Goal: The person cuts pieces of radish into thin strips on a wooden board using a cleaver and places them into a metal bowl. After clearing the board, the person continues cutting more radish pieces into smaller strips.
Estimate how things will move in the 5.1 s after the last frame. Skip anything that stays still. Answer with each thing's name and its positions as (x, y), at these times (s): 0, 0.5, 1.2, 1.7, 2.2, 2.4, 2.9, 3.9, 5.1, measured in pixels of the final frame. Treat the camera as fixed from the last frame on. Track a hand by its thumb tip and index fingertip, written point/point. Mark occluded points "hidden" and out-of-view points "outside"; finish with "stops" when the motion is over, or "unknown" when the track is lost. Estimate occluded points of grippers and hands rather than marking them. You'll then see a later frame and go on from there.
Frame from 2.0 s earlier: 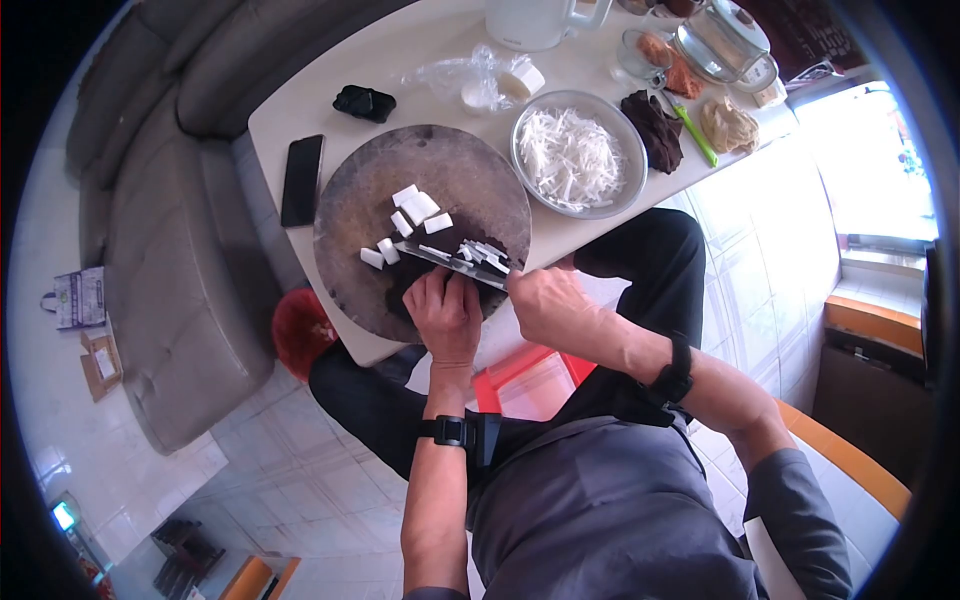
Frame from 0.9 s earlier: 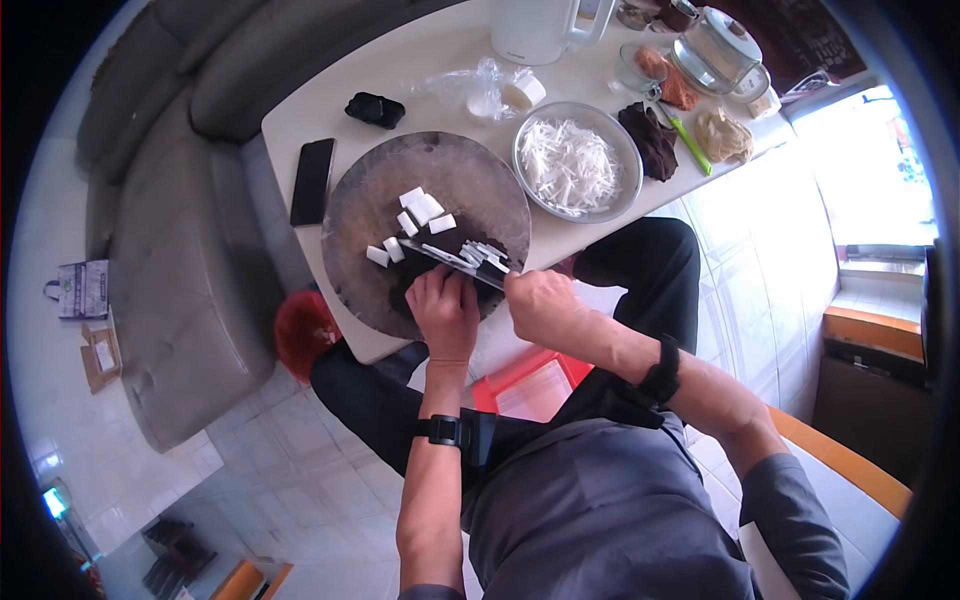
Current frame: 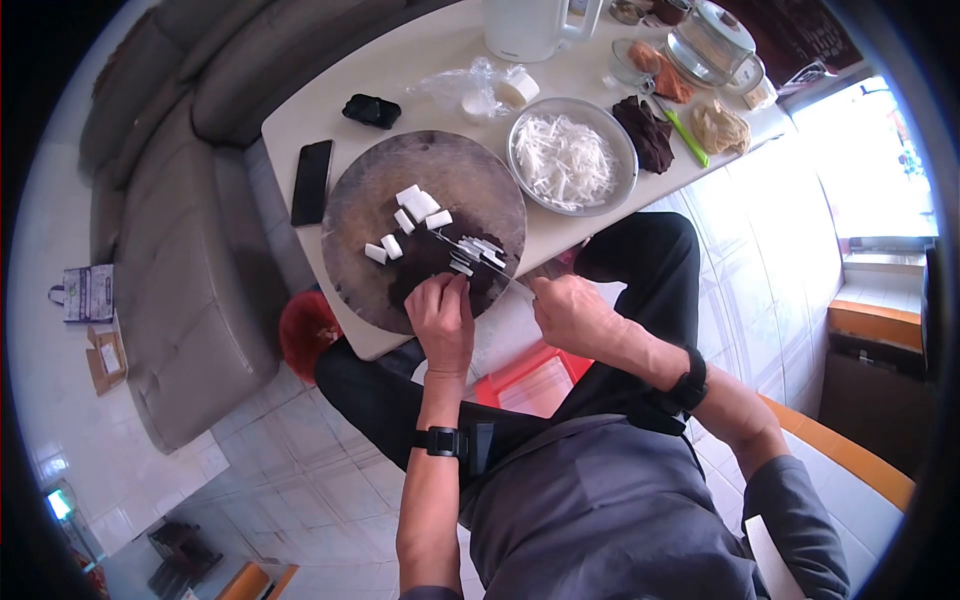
steel cleaver with black handle: (485, 261) (488, 283) (483, 275) (482, 282) (479, 256) (475, 270) (489, 262) (496, 289) (497, 289)
left hand: (466, 286)/(464, 279) (463, 284)/(461, 274) (463, 283)/(461, 275) (463, 285)/(459, 276) (462, 285)/(453, 273) (444, 295)/(425, 280) (429, 288)/(430, 274) (462, 310)/(465, 286) (465, 310)/(467, 290)
right hand: (546, 311)/(548, 307) (548, 323)/(552, 316) (543, 318)/(546, 312) (546, 326)/(547, 319) (542, 304)/(544, 298) (536, 316)/(539, 312) (541, 307)/(550, 304) (566, 319)/(566, 309) (578, 306)/(571, 297)

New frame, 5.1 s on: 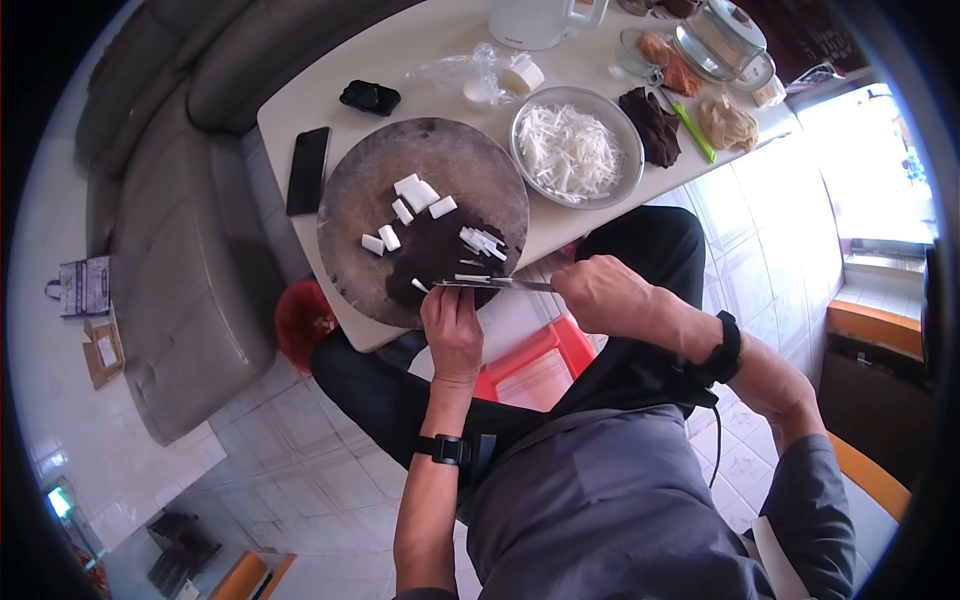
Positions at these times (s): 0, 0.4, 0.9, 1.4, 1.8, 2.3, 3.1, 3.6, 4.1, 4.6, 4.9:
steel cleaver with black handle: (498, 283) (492, 260) (489, 290) (488, 295) (484, 295) (469, 288) (480, 299) (457, 292) (494, 271) (485, 314) (524, 327)
left hand: (465, 304)/(467, 284) (465, 302)/(464, 277) (423, 292)/(419, 283) (447, 288)/(443, 282) (445, 289)/(441, 281) (445, 291)/(442, 285) (444, 291)/(439, 284) (443, 294)/(438, 285) (390, 308)/(392, 290) (395, 295)/(430, 266) (407, 279)/(429, 260)
right hand: (581, 302)/(574, 293) (557, 300)/(559, 295) (540, 325)/(546, 324) (535, 326)/(545, 327) (542, 337)/(545, 333) (523, 326)/(526, 320) (545, 340)/(544, 329) (530, 336)/(527, 326) (530, 318)/(540, 330) (525, 345)/(526, 357) (569, 360)/(574, 374)

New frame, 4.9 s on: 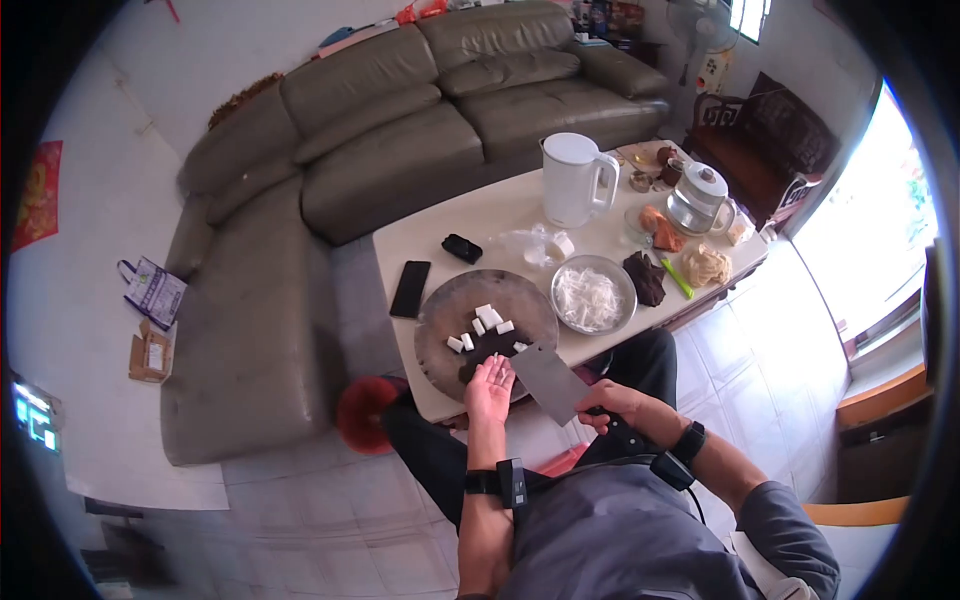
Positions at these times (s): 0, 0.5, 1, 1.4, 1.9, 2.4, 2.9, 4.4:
steel cleaver with black handle: (552, 385) (569, 346) (542, 367) (541, 373) (606, 316) (622, 306) (624, 308) (601, 330)
bunch of thin white radish strips: (521, 348) (521, 348) (514, 357) (509, 364) (586, 296) (609, 278) hidden hidden
left hand: (478, 364)/(493, 357) (489, 366)/(487, 360) (494, 364)/(491, 358) (496, 360)/(491, 355) (573, 282)/(572, 279) unknown
right hand: (578, 407)/(582, 417) (584, 373)/(593, 385) (564, 393)/(573, 404) (558, 400)/(566, 410) (615, 351)/(618, 366) (626, 340)/(626, 354) (632, 345)/(633, 360) (614, 365)/(616, 378)

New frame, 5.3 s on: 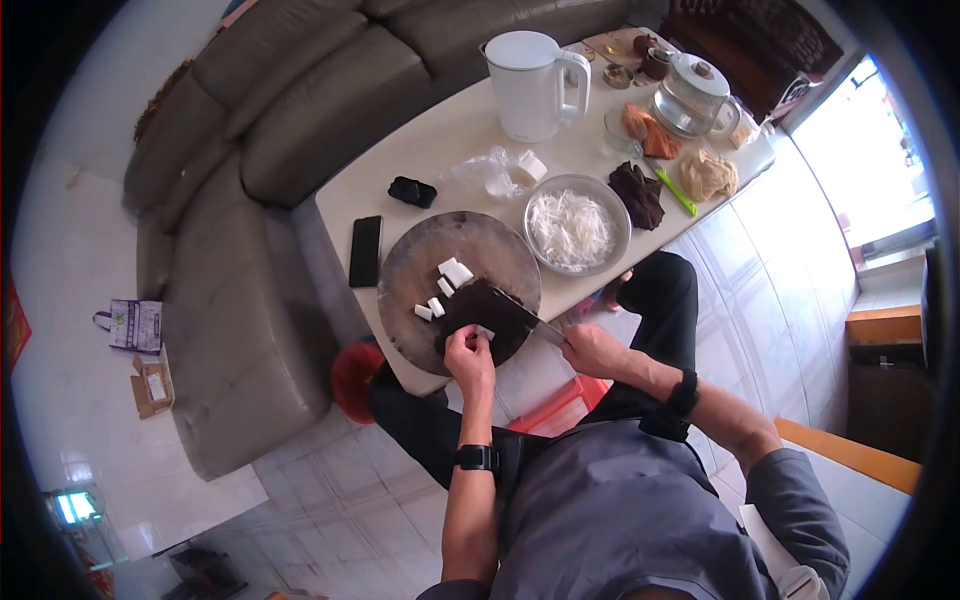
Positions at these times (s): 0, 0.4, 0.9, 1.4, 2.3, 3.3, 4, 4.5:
steel cleaver with black handle: (531, 319) (532, 319) (536, 318) (533, 319) (498, 335) stops
right hand: (565, 348)/(572, 347) (564, 348)/(570, 348) (566, 348)/(570, 347) (565, 346)/(572, 346) (551, 364)/(547, 355) (553, 362)/(551, 352) (565, 365)/(562, 355) (557, 366)/(553, 357)

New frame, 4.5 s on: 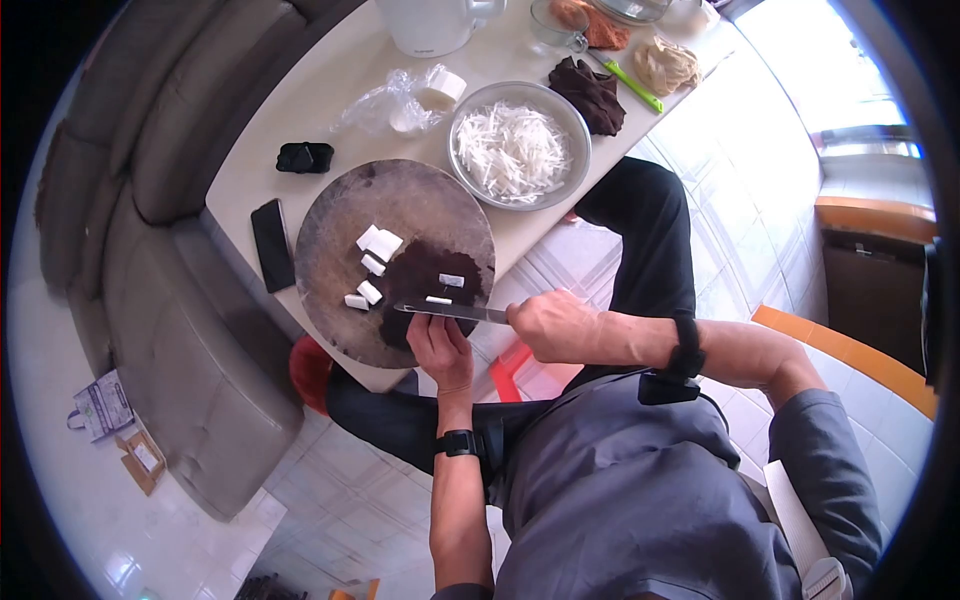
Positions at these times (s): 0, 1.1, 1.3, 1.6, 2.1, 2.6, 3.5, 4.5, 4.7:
steel cleaver with black handle: (458, 312) (464, 316) (452, 311) (440, 309) (464, 316) (447, 313) (467, 318) (422, 315) (436, 317)
right hand: (535, 336)/(528, 324) (546, 336)/(538, 324) (530, 334)/(521, 323) (517, 332)/(510, 323) (545, 338)/(541, 330) (525, 335)/(518, 326) (546, 340)/(541, 331) (498, 334)/(487, 322) (510, 335)/(500, 323)

